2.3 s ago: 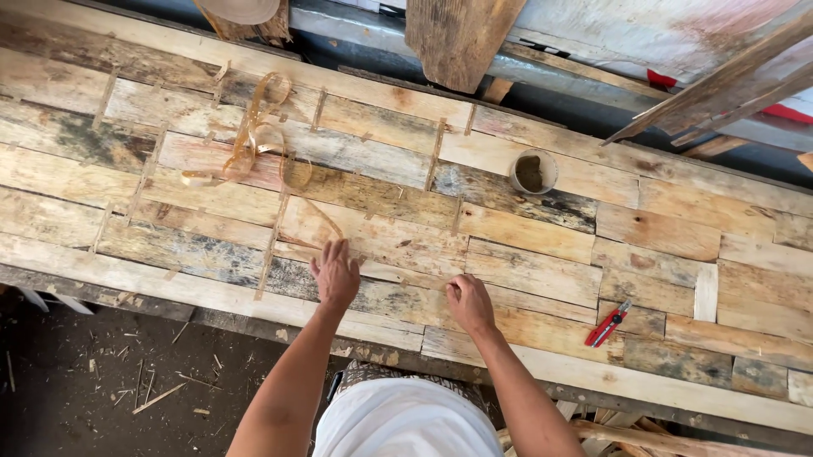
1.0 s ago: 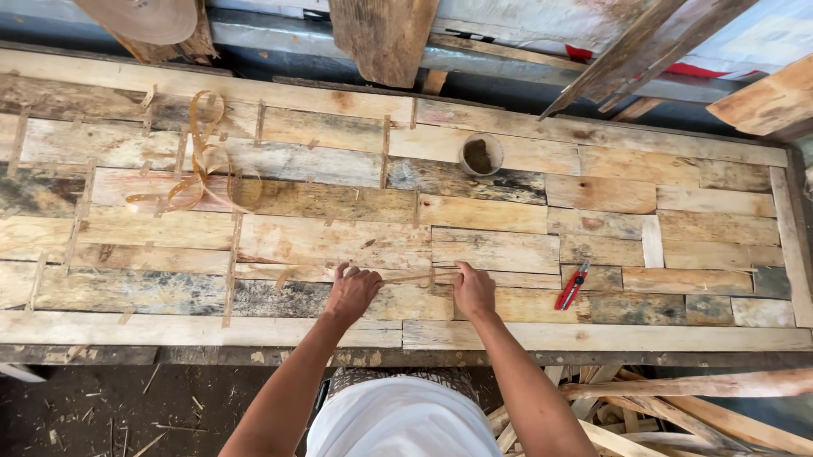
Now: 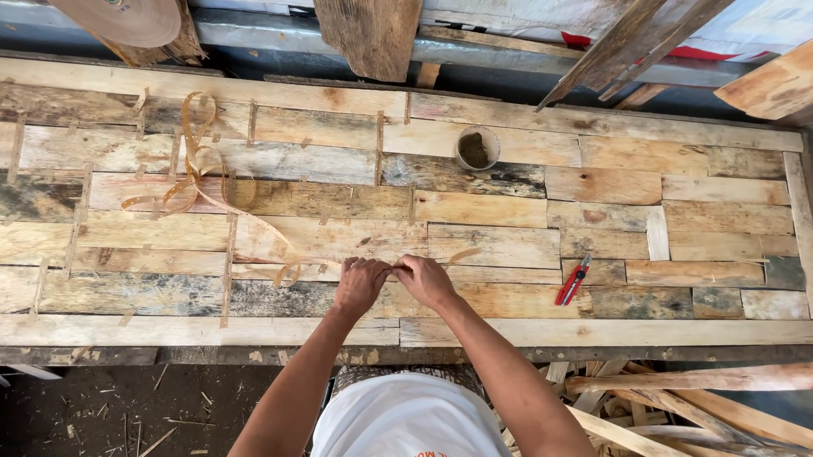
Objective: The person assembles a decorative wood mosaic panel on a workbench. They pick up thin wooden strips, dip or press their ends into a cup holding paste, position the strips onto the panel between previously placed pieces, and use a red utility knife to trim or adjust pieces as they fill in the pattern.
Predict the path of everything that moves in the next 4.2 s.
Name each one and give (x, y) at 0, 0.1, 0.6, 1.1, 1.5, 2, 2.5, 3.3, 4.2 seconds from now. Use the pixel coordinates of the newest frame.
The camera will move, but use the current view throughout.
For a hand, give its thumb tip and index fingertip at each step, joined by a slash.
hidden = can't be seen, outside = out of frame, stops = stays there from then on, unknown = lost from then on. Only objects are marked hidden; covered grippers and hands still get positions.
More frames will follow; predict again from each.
short strip of brown paper tape: (457, 256) (455, 258) (410, 250) (431, 241) (442, 241) (459, 235) (447, 218) (469, 196) (475, 153)
left hand: (389, 270)/(388, 270) (390, 267)/(390, 266) (402, 254)/(401, 254) (369, 241)/(378, 208) (435, 239)/(437, 224) (456, 230)/(464, 244) (441, 216)/(443, 223) (466, 200)/(461, 209) (474, 157)/(470, 171)
right hand: (393, 274)/(395, 268) (399, 265)/(400, 266) (406, 251)/(407, 253) (432, 234)/(427, 228) (444, 216)/(442, 202) (472, 206)/(473, 202) (472, 213)/(461, 210) (483, 186)/(481, 191) (466, 163)/(485, 163)

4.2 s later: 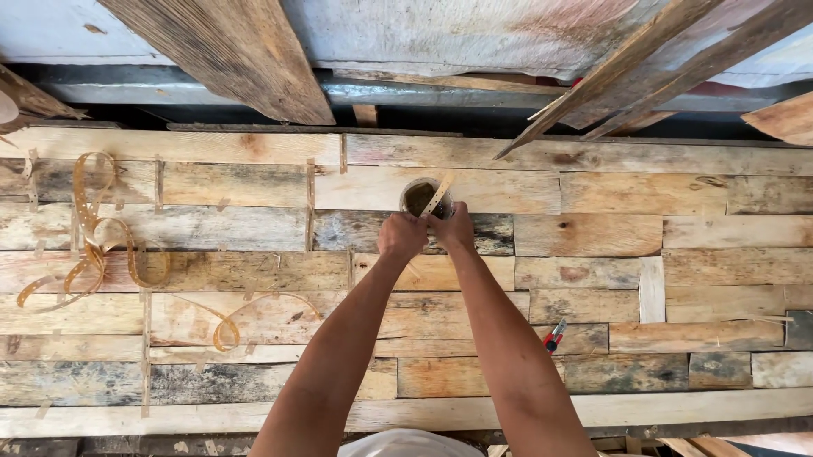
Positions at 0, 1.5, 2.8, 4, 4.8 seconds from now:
short strip of brown paper tape: (431, 206) (392, 264) (376, 363) (377, 369) (388, 362)
left hand: (425, 216)/(422, 232) (376, 286)/(380, 295) (374, 380)/(375, 385) (374, 377)/(378, 383) (388, 376)/(384, 386)
right hand: (422, 215)/(449, 210) (451, 200)/(455, 202) (374, 295)/(382, 296) (375, 291)/(382, 292) (385, 285)/(388, 285)

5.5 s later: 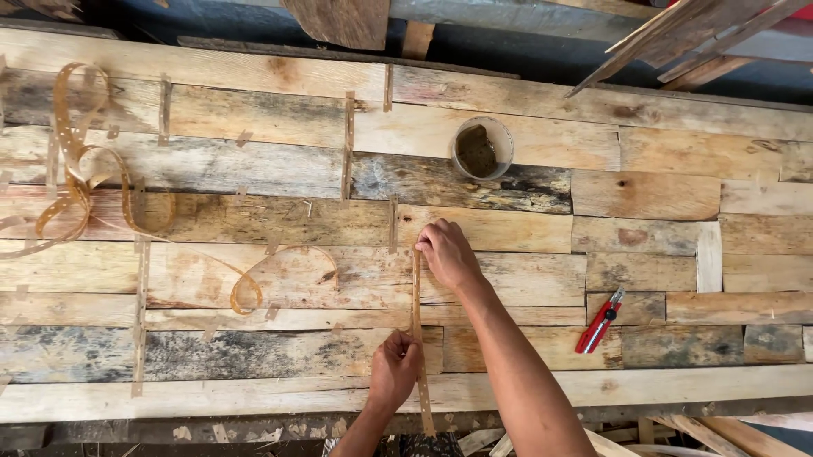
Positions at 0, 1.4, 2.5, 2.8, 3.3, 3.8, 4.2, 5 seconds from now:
short strip of brown paper tape: (418, 330) (410, 327) (406, 316) stops
left hand: (415, 344)/(418, 350) (389, 306)/(389, 291) (390, 302)/(395, 274) stops
right hand: (416, 248)/(422, 247) (426, 255)/(433, 252) (403, 244)/(425, 259) (404, 244)/(425, 260) (405, 247)/(424, 261) (404, 253)/(424, 261) (413, 253)/(427, 266) (403, 262)/(427, 268)

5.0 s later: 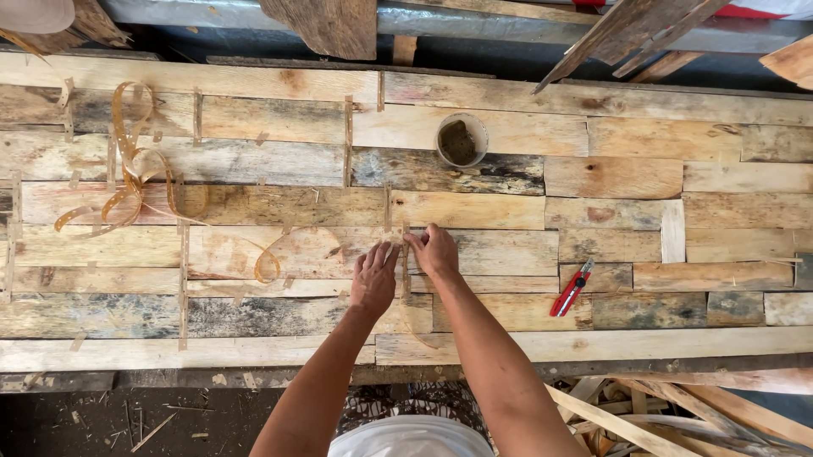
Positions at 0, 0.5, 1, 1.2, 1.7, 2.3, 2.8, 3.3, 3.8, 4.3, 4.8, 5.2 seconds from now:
left hand: (390, 272)/(394, 244) (390, 272)/(393, 244) (388, 278)/(397, 255) (388, 276)/(397, 255) (387, 277)/(396, 257) (387, 277)/(397, 255) (404, 288)/(394, 286) (405, 302)/(402, 305) (408, 298)/(400, 308) (398, 292)/(395, 262) stops
right hand: (403, 237)/(424, 243) (403, 243)/(424, 243) (403, 242)/(423, 243) (403, 244)/(424, 241) (401, 247)/(424, 243) (401, 253)/(423, 242) (400, 253)/(423, 241) (401, 248)/(424, 242) (410, 237)/(421, 243) (405, 253)/(425, 245) (405, 261)/(424, 244) (404, 265)/(423, 244)

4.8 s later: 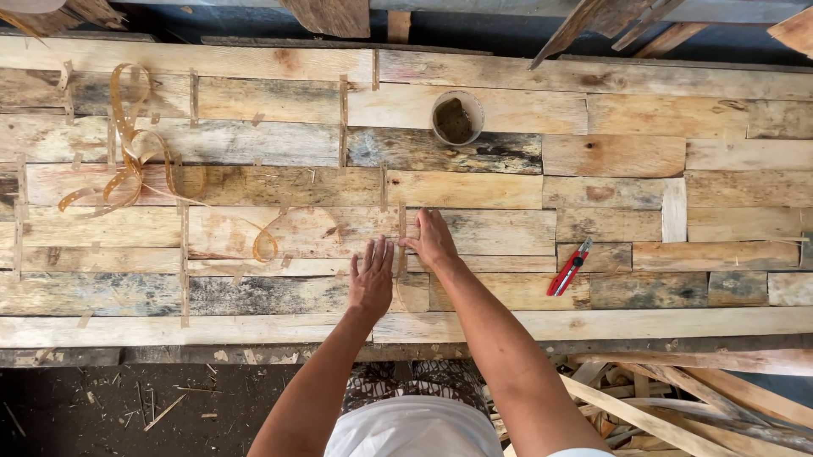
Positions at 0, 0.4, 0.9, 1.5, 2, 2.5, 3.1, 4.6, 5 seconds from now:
short strip of brown paper tape: (401, 267) (401, 268) (404, 273) (405, 275) (404, 274) (404, 274) (403, 273) (384, 280) (383, 278)
left hand: (387, 277)/(390, 242) (391, 274)/(386, 242) (405, 282)/(403, 287) (403, 282)/(403, 291) (404, 281)/(403, 287) (402, 281)/(400, 288) (404, 279)/(405, 286) (381, 252)/(378, 261) (381, 252)/(378, 260)

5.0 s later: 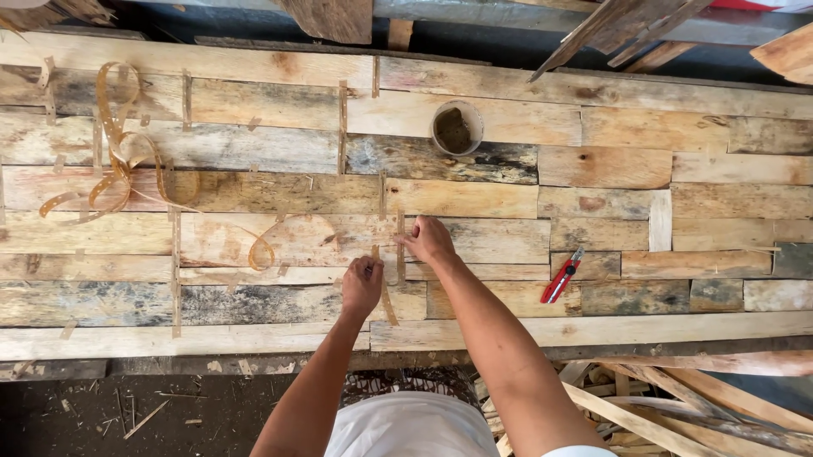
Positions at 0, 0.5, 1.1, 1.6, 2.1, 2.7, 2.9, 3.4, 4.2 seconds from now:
short strip of brown paper tape: (384, 288) (382, 289) (383, 284) (399, 284) (411, 284) (437, 228) (451, 173) (452, 131) (441, 160)
left hand: (381, 262)/(378, 270) (380, 262)/(377, 269) (376, 258)/(378, 265) (402, 263)/(402, 269) (417, 268)/(415, 269) (430, 238)/(430, 244) (439, 193)/(437, 206) (439, 150)/(434, 167) (436, 176)/(431, 193)
right hand: (394, 241)/(416, 238) (395, 223)/(420, 237) (422, 224)/(429, 233) (418, 262)/(413, 261) (421, 262)/(418, 264) (450, 208)/(453, 212) (453, 172)/(457, 172) (445, 142)/(481, 127) (448, 140)/(472, 139)

